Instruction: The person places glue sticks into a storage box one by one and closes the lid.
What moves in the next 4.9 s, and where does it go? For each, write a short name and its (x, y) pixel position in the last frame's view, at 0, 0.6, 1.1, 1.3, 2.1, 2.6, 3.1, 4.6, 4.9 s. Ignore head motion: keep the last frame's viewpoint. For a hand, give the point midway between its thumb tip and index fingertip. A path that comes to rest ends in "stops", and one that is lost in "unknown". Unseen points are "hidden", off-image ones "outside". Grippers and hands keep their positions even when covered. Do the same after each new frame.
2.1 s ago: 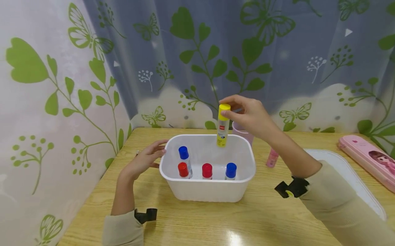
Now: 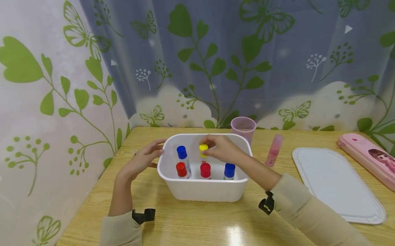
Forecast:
pink glue stick: (274, 150) (274, 150) (274, 150) (274, 150) (274, 150) (275, 151) (276, 149) (248, 126) (234, 132)
right hand: (200, 148) (200, 149) (201, 143) (210, 136) (277, 124) (274, 137) (275, 136) (248, 112) (234, 120)

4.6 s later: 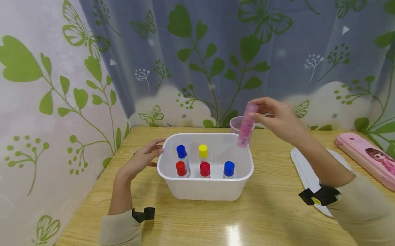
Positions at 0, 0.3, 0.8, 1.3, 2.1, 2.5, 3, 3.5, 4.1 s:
pink glue stick: (247, 125) (233, 132) (227, 144) (225, 152) (225, 157) stops
right hand: (247, 111) (233, 119) (225, 133) (223, 142) (223, 146) (223, 147) (223, 147) (226, 141) (304, 144)

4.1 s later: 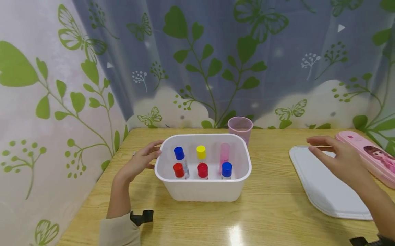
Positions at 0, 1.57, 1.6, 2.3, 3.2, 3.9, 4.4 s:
white storage box lid: (330, 180) (330, 180) (330, 180) hidden (331, 176) (330, 170) (332, 150)
right hand: (302, 144) (357, 186) (357, 186) unknown

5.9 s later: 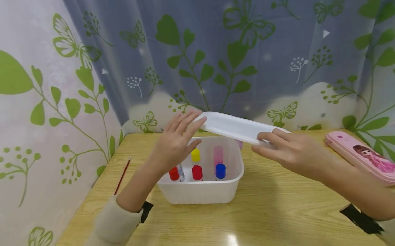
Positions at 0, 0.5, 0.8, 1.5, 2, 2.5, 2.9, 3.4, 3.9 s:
white storage box lid: (241, 129) (227, 136) (217, 139) (202, 144) (202, 152) (200, 156) (200, 157) stops
left hand: (202, 130) (192, 138) (185, 143) (171, 156) (172, 169) (169, 178) stops
right hand: (258, 146) (245, 152) (236, 154) (246, 134) (242, 139) (239, 146) (238, 148) stops

